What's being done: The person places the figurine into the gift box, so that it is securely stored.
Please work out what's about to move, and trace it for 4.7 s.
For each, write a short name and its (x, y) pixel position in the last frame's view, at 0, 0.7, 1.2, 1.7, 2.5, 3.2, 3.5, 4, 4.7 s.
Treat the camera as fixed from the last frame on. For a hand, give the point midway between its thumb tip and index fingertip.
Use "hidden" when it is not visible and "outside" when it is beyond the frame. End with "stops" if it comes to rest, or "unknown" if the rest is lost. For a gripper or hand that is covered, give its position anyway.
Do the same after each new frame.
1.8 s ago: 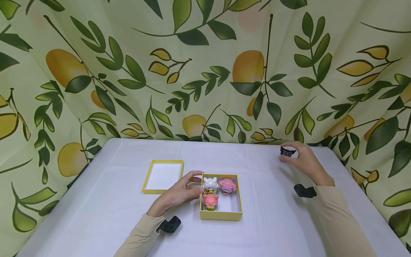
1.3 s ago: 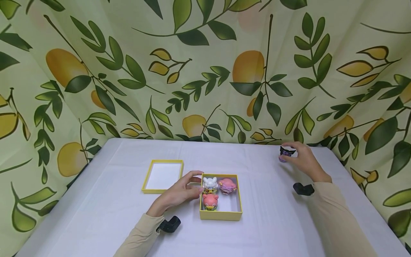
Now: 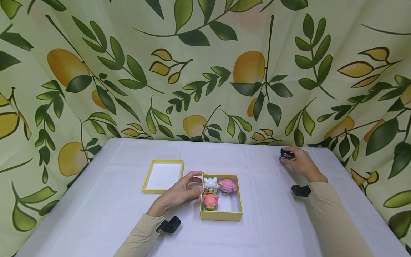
black and purple figurine: (286, 156) (286, 156) (284, 156) (282, 158) (276, 158) (273, 159) (270, 160) (266, 162) (260, 166)
right hand: (286, 156) (285, 157) (284, 157) (280, 158) (275, 159) (272, 160) (269, 162) (265, 164) (258, 168)

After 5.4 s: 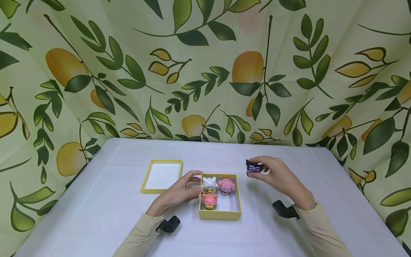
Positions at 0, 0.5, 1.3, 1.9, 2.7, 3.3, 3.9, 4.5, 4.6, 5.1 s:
black and purple figurine: (254, 168) (250, 171) (246, 175) (240, 180) (234, 186) (231, 191) (229, 195) (227, 198) stops
right hand: (252, 171) (248, 174) (243, 178) (237, 184) (231, 190) (227, 195) (225, 198) (225, 203) stops

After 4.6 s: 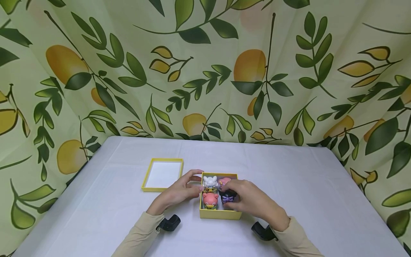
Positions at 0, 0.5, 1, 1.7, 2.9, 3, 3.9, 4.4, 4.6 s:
left hand: (205, 181) (205, 181) (205, 181) (205, 181) (205, 181) (205, 181) (205, 180) (202, 178) (199, 175)
right hand: (225, 202) (226, 203) (226, 205) (225, 203) (225, 203) (225, 203) (227, 192) (226, 187) (225, 183)

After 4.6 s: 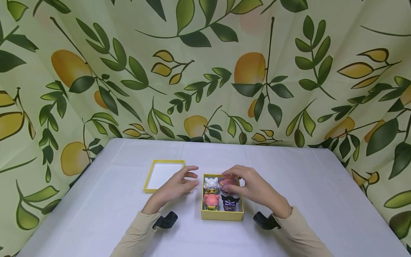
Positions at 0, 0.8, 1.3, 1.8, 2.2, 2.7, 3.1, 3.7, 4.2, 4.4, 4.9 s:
left hand: (200, 177) (182, 165) (165, 159) (156, 160) (151, 162) (149, 167) (149, 169) (151, 173) (150, 173) (149, 173) (148, 168)
right hand: (226, 185) (210, 172) (201, 166) (191, 162) (185, 163) (180, 164) (178, 167) (180, 176) (183, 179) (183, 177) (180, 168)

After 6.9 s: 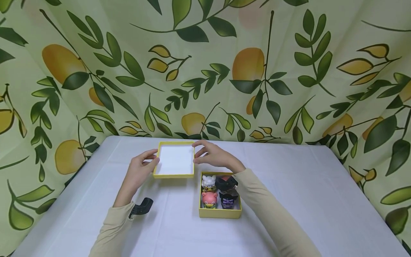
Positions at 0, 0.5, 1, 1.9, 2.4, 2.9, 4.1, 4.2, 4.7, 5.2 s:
yellow box lid: (175, 160) (181, 159) (189, 159) (201, 162) (207, 163) (212, 158) (218, 156) (219, 158) (221, 167) (221, 174)
left hand: (158, 155) (164, 154) (170, 155) (183, 158) (188, 160) (194, 155) (199, 160) (199, 161) (202, 168) (202, 177)
right hand: (194, 154) (201, 153) (208, 152) (222, 156) (228, 157) (233, 156) (239, 160) (240, 161) (240, 167) (241, 176)

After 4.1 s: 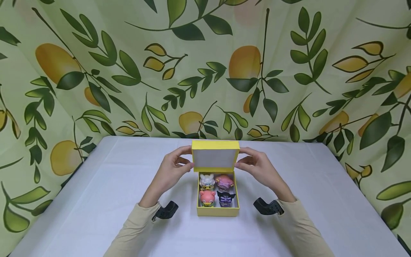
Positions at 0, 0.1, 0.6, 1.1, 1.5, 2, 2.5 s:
yellow box lid: (215, 155) (216, 157) (218, 166) (219, 173) (218, 176) (218, 181) (218, 185)
left hand: (196, 158) (196, 160) (199, 167) (199, 176) (202, 174) (202, 176) (202, 179)
right hand: (237, 158) (237, 159) (238, 165) (238, 174) (240, 173) (240, 176) (240, 180)

